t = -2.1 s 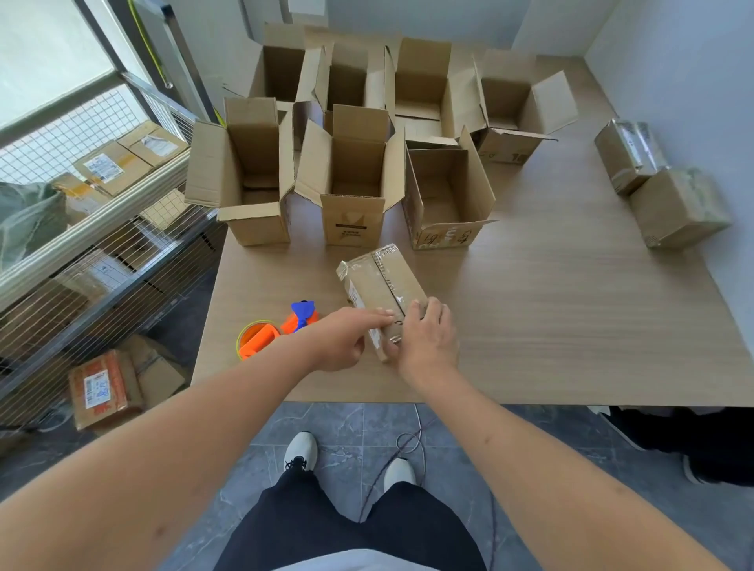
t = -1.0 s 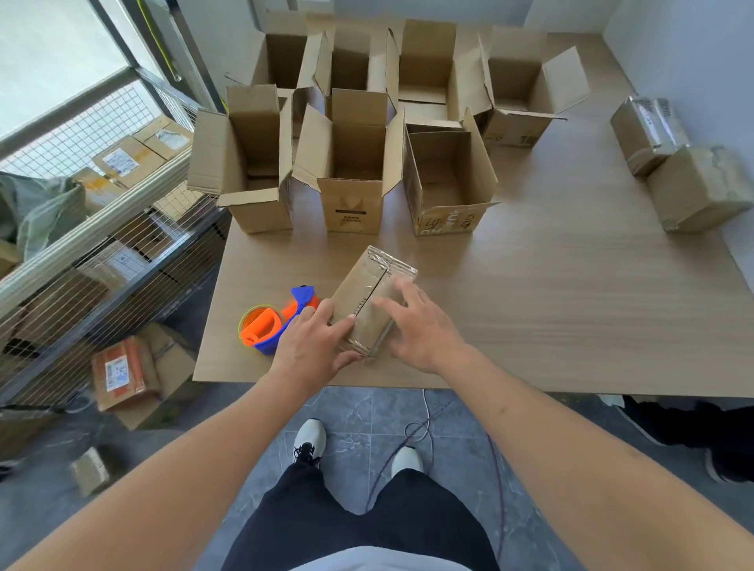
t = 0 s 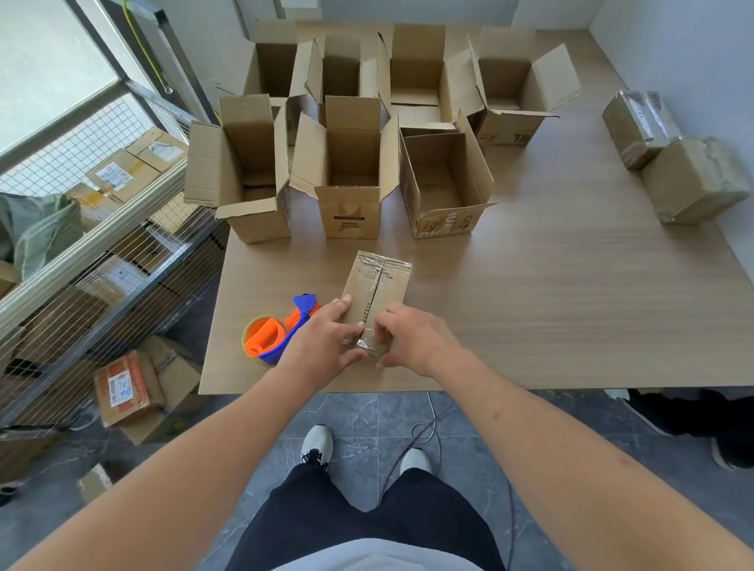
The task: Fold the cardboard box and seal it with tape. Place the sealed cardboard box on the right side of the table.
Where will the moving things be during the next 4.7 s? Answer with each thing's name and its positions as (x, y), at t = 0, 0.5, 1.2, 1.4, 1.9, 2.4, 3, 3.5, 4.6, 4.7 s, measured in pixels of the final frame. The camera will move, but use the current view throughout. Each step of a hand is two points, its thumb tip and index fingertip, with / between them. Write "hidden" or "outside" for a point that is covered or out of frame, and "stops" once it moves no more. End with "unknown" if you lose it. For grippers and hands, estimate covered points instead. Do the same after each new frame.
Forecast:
small taped cardboard box: (376, 297) (369, 297) (370, 299) (371, 299) (366, 294) (368, 278) (509, 223) (674, 232) (659, 155) (653, 151)
left hand: (363, 355)/(362, 326) (348, 365)/(357, 332) (339, 355)/(356, 327) (341, 352)/(358, 325) (309, 318)/(318, 278) (310, 271)/(323, 228) (451, 204)/(467, 149) (654, 222)/(659, 171) (649, 145)/(636, 134) (648, 141)/(635, 130)
right hand: (377, 367)/(382, 338) (390, 353)/(392, 329) (405, 353)/(392, 329) (409, 346)/(395, 326) (335, 348)/(361, 281) (332, 305)/(367, 248) (484, 258)/(537, 179) (699, 271)/(740, 195) (678, 155)/(684, 125) (670, 150)/(676, 121)

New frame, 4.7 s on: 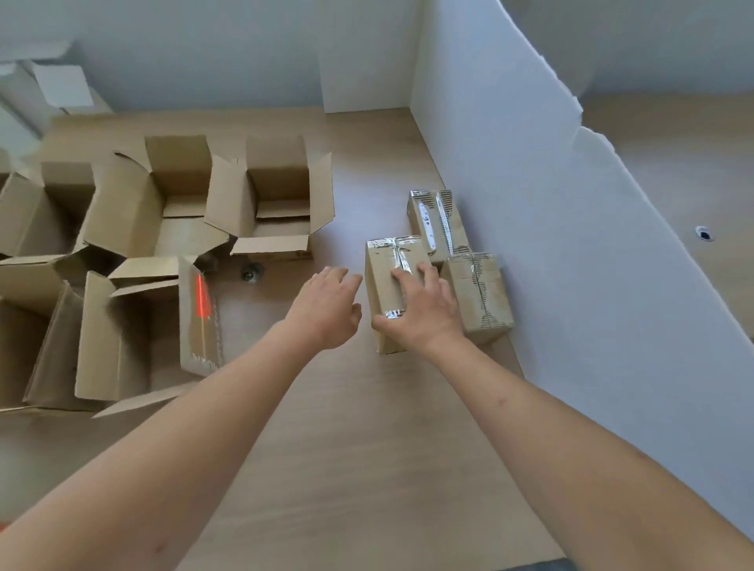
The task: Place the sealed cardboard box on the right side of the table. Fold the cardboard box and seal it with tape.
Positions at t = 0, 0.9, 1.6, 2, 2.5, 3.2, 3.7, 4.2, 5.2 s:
small taped cardboard box: (398, 291) (395, 232) stops
cardboard box with orange label: (148, 336) (148, 336) (148, 336) (148, 336) (148, 336) (148, 336) (151, 356) (154, 445) (83, 530)
left hand: (356, 303)/(352, 284) (364, 254)/(360, 237) (280, 301)/(282, 279) (188, 376)/(188, 330) outside (22, 473)/(37, 428) (35, 474)/(49, 434) outside/(8, 487) outside/(23, 551)
right hand: (374, 318)/(394, 272) (367, 252)/(393, 221) (314, 284)/(336, 261) (209, 367)/(237, 322) (27, 547)/(78, 486) (62, 443)/(89, 418) (79, 449)/(126, 424) (72, 549)/(87, 482) outside

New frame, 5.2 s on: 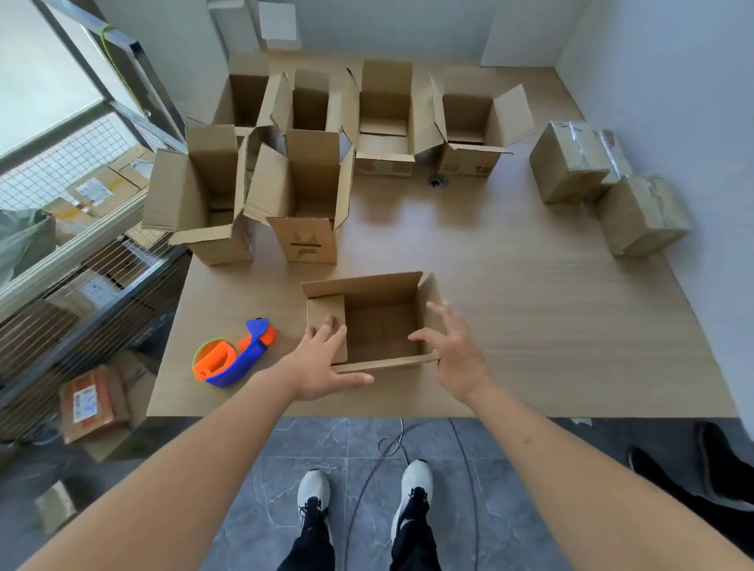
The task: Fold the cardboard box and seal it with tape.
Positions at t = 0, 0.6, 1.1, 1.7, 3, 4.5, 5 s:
cardboard box with orange label: (371, 323) (374, 319) (367, 321) (364, 324) (341, 330) (348, 330) (348, 330)
blue and orange tape dispenser: (233, 353) (233, 353) (233, 353) (233, 353) (237, 341) (335, 336) (336, 336)
left hand: (371, 375)/(343, 323) (374, 370)/(346, 283) (380, 369)/(354, 299) (356, 347)/(312, 271) (243, 364)/(224, 309) (321, 357)/(340, 286) (320, 357)/(339, 288)
right hand: (449, 360)/(413, 339) (405, 362)/(420, 302) (388, 362)/(397, 357) (380, 334)/(392, 299) (366, 338)/(366, 315) (379, 329)/(369, 328) (370, 328)/(371, 327)

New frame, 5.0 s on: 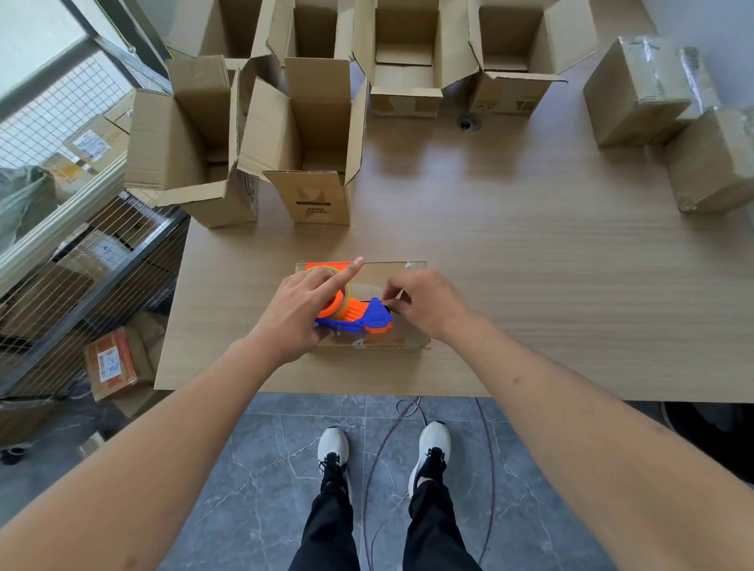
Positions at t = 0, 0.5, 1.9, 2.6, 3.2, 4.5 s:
cardboard box with orange label: (363, 305) (363, 305) (361, 304) (348, 310) (343, 308) (373, 302)
blue and orange tape dispenser: (350, 308) (345, 307) (342, 308) (293, 299) (210, 309) (228, 341)
left hand: (331, 334)/(351, 257) (348, 328)/(338, 259) (340, 332)/(338, 253) (313, 299)/(340, 281) (226, 307)/(252, 295) (249, 340)/(272, 321)
right hand: (388, 301)/(388, 300) (396, 295)/(397, 296) (433, 292)/(425, 272) (401, 288)/(402, 261) (394, 284)/(395, 256) (325, 302)/(362, 258)

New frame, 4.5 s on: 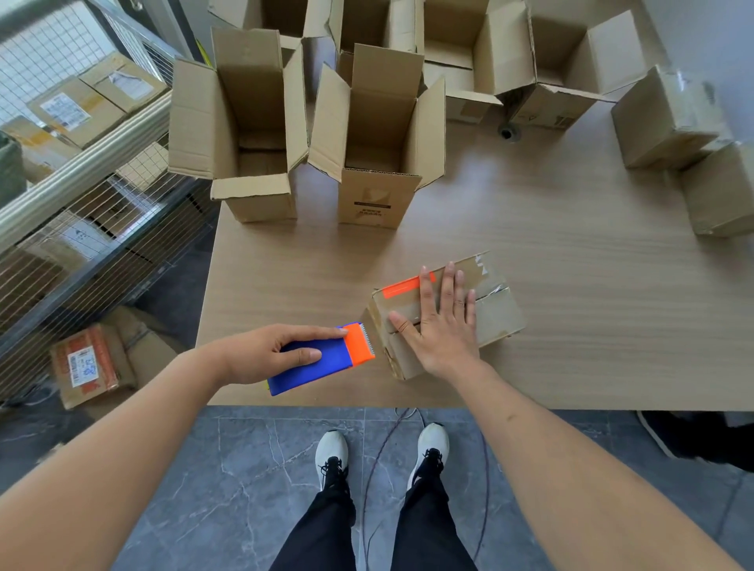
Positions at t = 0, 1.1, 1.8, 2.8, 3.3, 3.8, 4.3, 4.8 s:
cardboard box with orange label: (445, 314) (450, 304) (453, 310) (453, 310) (453, 307) (446, 299) stops
blue and orange tape dispenser: (320, 359) (353, 371) (440, 401) (361, 384) (370, 379) (349, 389) (340, 381) (332, 358)
left hand: (319, 353)/(345, 333) (339, 396)/(356, 321) (418, 407)/(458, 354) (352, 376)/(391, 352) (361, 371)/(399, 348) (335, 391)/(367, 360) (346, 367)/(363, 345) (324, 352)/(344, 319)
right hand: (393, 312)/(430, 267) (434, 375)/(406, 301) (478, 354)/(477, 356) (497, 371)/(500, 367) (453, 378)/(447, 327) (446, 358)/(426, 331) (427, 372)/(417, 332) (406, 357)/(419, 312)

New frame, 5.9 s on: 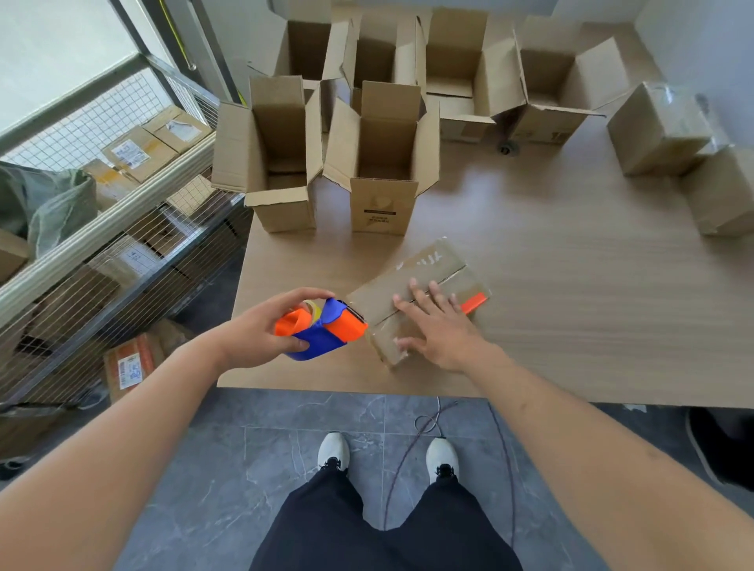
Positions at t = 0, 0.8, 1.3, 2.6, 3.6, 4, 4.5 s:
cardboard box with orange label: (421, 301) (417, 281) (424, 278) (424, 278) (415, 277) stops
blue and orange tape dispenser: (319, 328) (344, 333) (376, 341) (340, 342) (325, 355) (341, 353) (314, 357)
left hand: (302, 345)/(332, 297) (320, 349)/(360, 305) (359, 345)/(394, 307) (334, 332)/(364, 315) (314, 353)/(338, 326) (335, 339)/(355, 323) (312, 339)/(328, 331)
right hand: (398, 337)/(397, 294) (433, 338)/(396, 298) (415, 324)/(416, 325) (468, 327)/(468, 326) (407, 338)/(395, 304) (400, 340)/(391, 304) (388, 337)/(388, 306)

